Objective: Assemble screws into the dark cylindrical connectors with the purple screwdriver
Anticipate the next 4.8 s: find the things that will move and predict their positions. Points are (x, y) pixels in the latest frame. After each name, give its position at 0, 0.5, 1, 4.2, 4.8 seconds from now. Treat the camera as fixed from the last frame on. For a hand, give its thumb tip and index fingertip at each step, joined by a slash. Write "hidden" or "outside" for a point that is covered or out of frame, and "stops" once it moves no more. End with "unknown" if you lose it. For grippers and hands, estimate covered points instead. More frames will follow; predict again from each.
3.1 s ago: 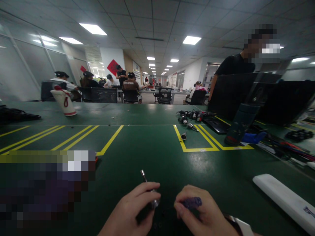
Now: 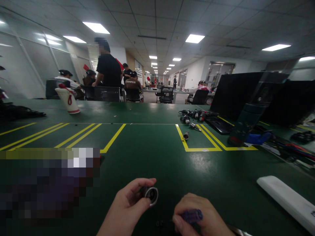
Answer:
purple screwdriver: (190, 216) (185, 205) (195, 201) (196, 229) (187, 217)
dark cylindrical connector: (151, 195) (152, 195) (150, 195) (150, 203) (151, 199)
left hand: (155, 196)/(155, 184) (155, 196)/(157, 184) (152, 195)/(156, 184) (155, 196)/(158, 195) (152, 191)/(156, 187)
right hand: (175, 216)/(175, 228) (171, 208)/(171, 219) (179, 205)/(182, 222) (182, 232)/(172, 231) (172, 222)/(171, 233)

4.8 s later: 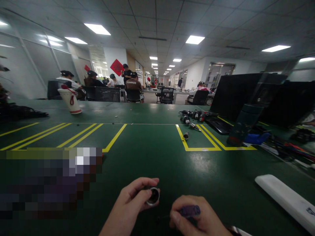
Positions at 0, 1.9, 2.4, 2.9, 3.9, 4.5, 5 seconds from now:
purple screwdriver: (187, 212) (181, 229) (185, 225) (190, 221) (197, 187) (206, 133) (200, 142)
dark cylindrical connector: (153, 195) (156, 200) (154, 200) (154, 189) (173, 187) (202, 142) (190, 137)
left hand: (154, 188)/(157, 184) (158, 195)/(157, 194) (156, 191)/(158, 192) (155, 186)/(156, 180) (175, 193)/(176, 178) (203, 151)/(210, 149) (172, 167)/(177, 165)
right hand: (173, 216)/(171, 227) (170, 228)/(166, 231) unknown

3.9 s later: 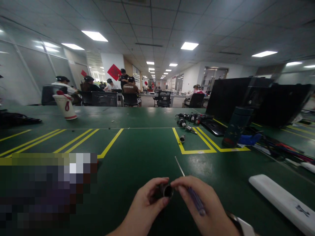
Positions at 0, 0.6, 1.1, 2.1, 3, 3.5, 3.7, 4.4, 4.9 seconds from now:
purple screwdriver: (191, 190) (202, 135) (195, 145) (168, 185) (175, 201) (176, 198) (176, 190) stops
dark cylindrical connector: (165, 191) (196, 145) (184, 140) stops
dark cylindrical connector: (190, 129) (190, 129) (189, 127) (146, 171) (147, 184) stops
left hand: (171, 197)/(171, 182) (199, 153)/(206, 151) (167, 171)/(173, 168) (156, 170)/(157, 162) (156, 182)/(150, 189) stops
right hand: (183, 188)/(174, 186) (198, 134)/(198, 133) (190, 129)/(190, 127) (157, 190)/(162, 184) (168, 202)/(160, 202) (167, 198)/(162, 202) (167, 192)/(163, 197) (168, 188)/(165, 192) (167, 187)/(164, 193)

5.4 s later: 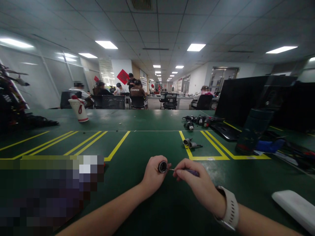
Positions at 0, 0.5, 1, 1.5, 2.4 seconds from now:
right hand: (178, 171)/(175, 176) (181, 167)/(179, 170) stops

